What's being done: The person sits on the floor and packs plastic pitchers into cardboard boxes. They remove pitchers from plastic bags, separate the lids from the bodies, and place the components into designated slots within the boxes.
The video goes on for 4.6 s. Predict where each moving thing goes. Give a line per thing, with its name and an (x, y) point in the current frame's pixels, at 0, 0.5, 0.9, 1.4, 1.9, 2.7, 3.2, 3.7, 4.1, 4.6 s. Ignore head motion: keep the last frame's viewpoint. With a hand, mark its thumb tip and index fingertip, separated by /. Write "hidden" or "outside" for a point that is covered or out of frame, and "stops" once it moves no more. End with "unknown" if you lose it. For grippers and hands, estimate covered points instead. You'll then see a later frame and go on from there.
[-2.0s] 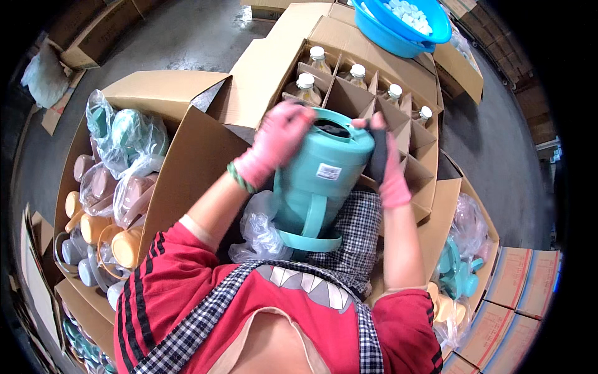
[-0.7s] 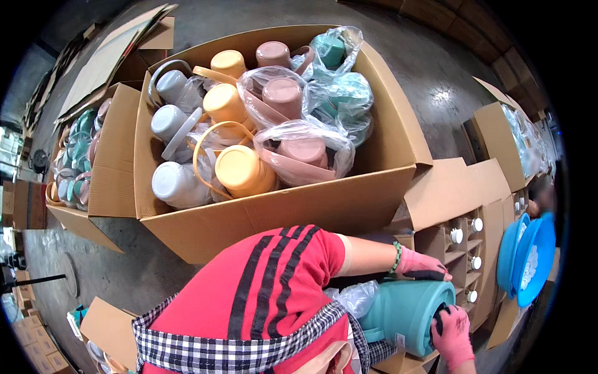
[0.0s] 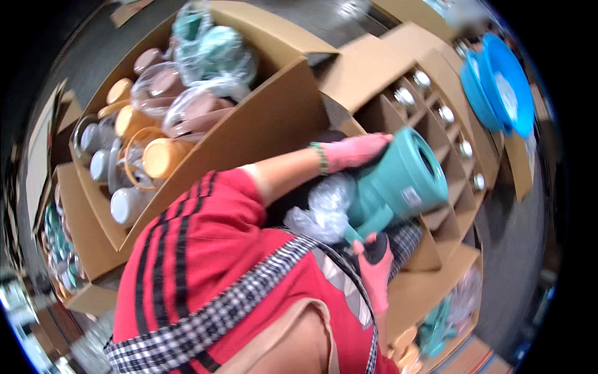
teal plastic pitcher: (394, 187) (390, 195) (376, 187) (387, 202) (387, 202) (387, 202) (387, 202) (387, 202) (392, 183) (425, 214)
clear plastic bag: (322, 210) (296, 208) outside (461, 143) (488, 144) (492, 109) (474, 128) (408, 155) (412, 155) (497, 214)
left hand: (395, 144)/(396, 157) (285, 182)/(306, 179) outside (348, 144)/(367, 116) (406, 175)/(392, 65) (420, 171)/(438, 162) (412, 40)/(419, 50) (357, 171)/(365, 141) (335, 217)/(340, 201) (328, 201)/(328, 208)
right hand: (358, 244)/(371, 242) (371, 234)/(371, 229) (351, 232)/(357, 227) (461, 189)/(468, 176) (439, 194)/(469, 181) (479, 207)/(481, 186) (443, 205)/(448, 191) (377, 253)/(384, 243) (369, 218)/(361, 203) (478, 230)/(492, 221)

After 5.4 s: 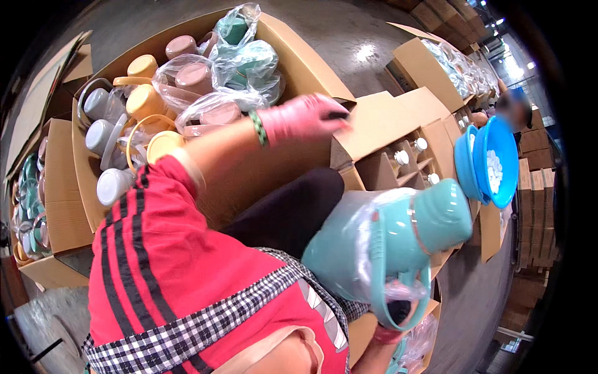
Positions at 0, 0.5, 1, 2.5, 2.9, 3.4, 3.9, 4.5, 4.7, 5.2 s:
teal plastic pitcher: (383, 241) (421, 119) (347, 100) (310, 87) (297, 117) (293, 103) stops
clear plastic bag: (360, 243) (395, 121) (307, 108) (271, 88) (273, 117) (294, 107) stops
teal plastic pitcher: (257, 68) (257, 68) (257, 68) (257, 68) (257, 68) (270, 69) (335, 20) (424, 233) (402, 245) (368, 229)
clear plastic bag: (249, 73) (249, 73) (249, 73) (249, 73) (249, 73) (258, 71) (298, 9) (402, 205) (380, 230) (336, 244)
left hand: (345, 129)/(343, 120) (269, 94)/(274, 84) (275, 90)/(283, 80) (268, 84)/(256, 65) (262, 87)/(254, 67) (268, 112)/(266, 88) outside (470, 231)/(503, 206) (411, 249)/(453, 226) (299, 272)/(314, 240)
right hand: (392, 292)/(398, 281) (511, 181)/(523, 158) (289, 118)/(292, 115) (366, 56)/(376, 77) (309, 107)/(310, 118) (356, 231)/(369, 218) (355, 238)/(367, 224) (355, 258)/(394, 239) (385, 274)/(388, 251) (340, 279)/(360, 262)

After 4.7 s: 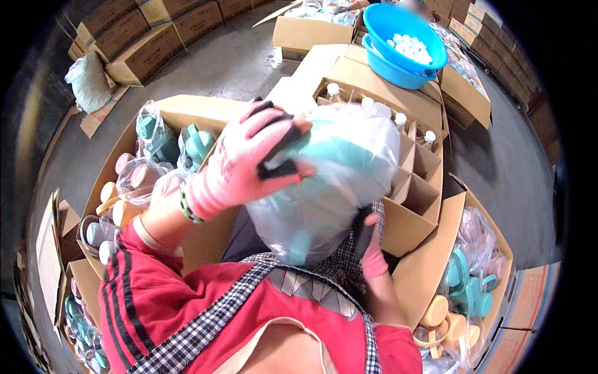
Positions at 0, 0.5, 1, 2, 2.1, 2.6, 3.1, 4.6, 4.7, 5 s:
teal plastic pitcher: (318, 178) (314, 190) (320, 190) (357, 188) (364, 200) (354, 177) (343, 168) (326, 194) (323, 192) (322, 192)
clear plastic bag: (318, 182) (310, 221) (303, 237) (339, 201) (345, 215) (326, 209) (291, 207) (292, 250) stops
round teal pitcher base cap: hidden hidden hidden (272, 210) (274, 214) (274, 222) (285, 164) (340, 142) (334, 141) (331, 144)
left hand: (295, 174)/(301, 124) (274, 261)/(268, 230) (290, 276)/(302, 249) (314, 257)/(320, 236) (313, 264)/(319, 242) (282, 249)/(281, 241) (254, 243)/(253, 240) (321, 140)/(322, 121) (312, 127)/(313, 115) (316, 135)/(312, 117)
right hand: (362, 213)/(353, 193) (334, 247)/(346, 221) (328, 274)/(344, 246) (439, 143)/(447, 124) (464, 150)/(464, 137) (375, 190)/(359, 170) (402, 138)/(402, 113) (382, 144)/(376, 141) (372, 151)/(372, 143) (393, 149)/(375, 145)

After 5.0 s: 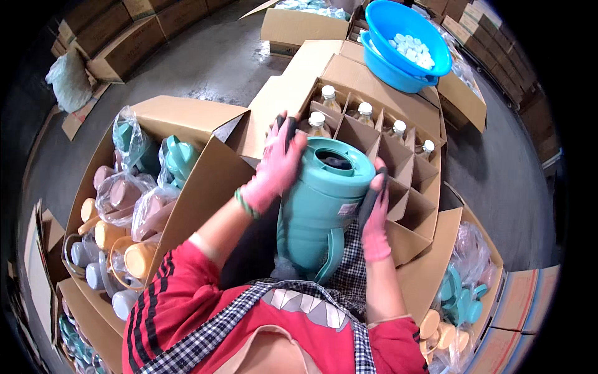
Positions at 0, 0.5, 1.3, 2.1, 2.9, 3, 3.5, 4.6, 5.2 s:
round teal pitcher base cap: (335, 165) (344, 164) (351, 129) (279, 122) (262, 119) (251, 124) (229, 121) (259, 159) (345, 159)
silver glass flask liner: (318, 125) (318, 125) hidden (327, 126) (333, 116) (340, 106) (325, 90) (328, 177) hidden
left hand: (323, 163)/(317, 138) (321, 169)/(320, 140) (324, 165)/(318, 126) (261, 132)/(266, 131) (248, 135)/(257, 126) (245, 132)/(257, 124) (270, 101)/(278, 101) (297, 136)/(319, 126) (325, 176)/(317, 126)
right hand: (399, 170)/(379, 162) (389, 170)/(383, 159) (385, 169)/(416, 117) (324, 123)/(329, 110) (347, 101)/(356, 88) (378, 90)/(387, 81) (365, 179)/(383, 146) (346, 197)/(343, 172) (388, 152)/(370, 140)

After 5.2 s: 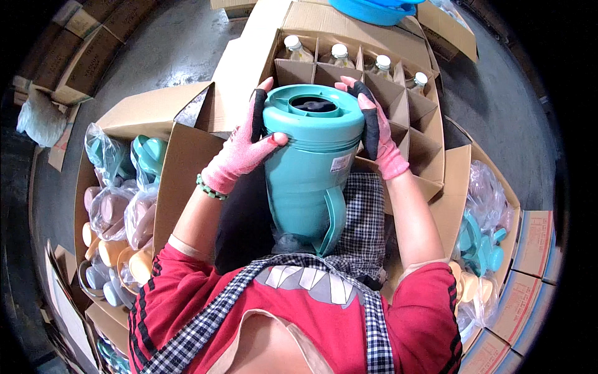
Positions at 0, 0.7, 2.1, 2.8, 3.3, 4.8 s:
teal plastic pitcher: (310, 173) (311, 174) (298, 175) (313, 177) (313, 176) (302, 180)
round teal pitcher base cap: (313, 110) (319, 115) (303, 122) (324, 131) (322, 132) (308, 141)
left hand: (288, 138)/(268, 82) (290, 142)/(284, 92) (269, 91)/(289, 91) (275, 115)/(287, 104) (295, 133)/(294, 112) (302, 139)/(290, 140)
right hand: (365, 90)/(341, 81) (372, 104)/(347, 96) (350, 116)/(342, 111) (370, 109)/(347, 107) (360, 86)/(331, 89) (346, 113)/(326, 115)

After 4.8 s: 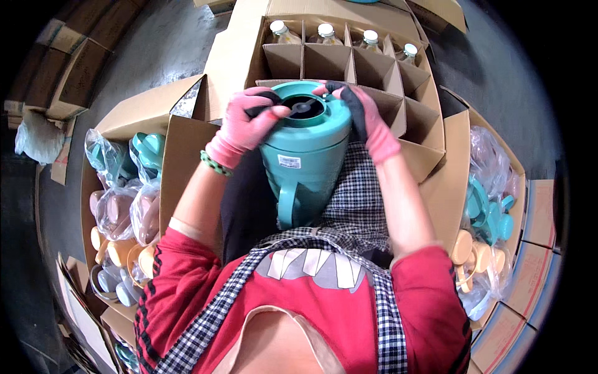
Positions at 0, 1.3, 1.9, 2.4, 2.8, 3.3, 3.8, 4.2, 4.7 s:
clear plastic bag: (136, 163) (136, 163) (136, 163) (136, 163) (136, 163) (136, 163) (155, 180) (136, 156) (114, 180)
teal plastic pitcher: (304, 157) (302, 159) (318, 151) (327, 151) (323, 164) (316, 162) (306, 160) (303, 156) (303, 156)
round teal pitcher base cap: (304, 113) (303, 109) (320, 108) (327, 113) (331, 136) (321, 134) (309, 129) (297, 125) (297, 125)
left hand: (296, 109)/(285, 112) (276, 96)/(277, 100) (287, 107)/(277, 90) (293, 105)/(285, 86) (293, 93)/(312, 111) (287, 91)/(304, 116) (134, 129)/(115, 148) (117, 155)/(124, 156) (115, 196)/(104, 189)
right hand: (338, 84)/(319, 88) (344, 102)/(337, 100) (356, 79)/(344, 86) (350, 90)/(342, 89) (337, 137)/(339, 125) (342, 133)/(329, 125) (323, 133)/(323, 118) (304, 112)/(298, 87) (279, 183)/(269, 169)

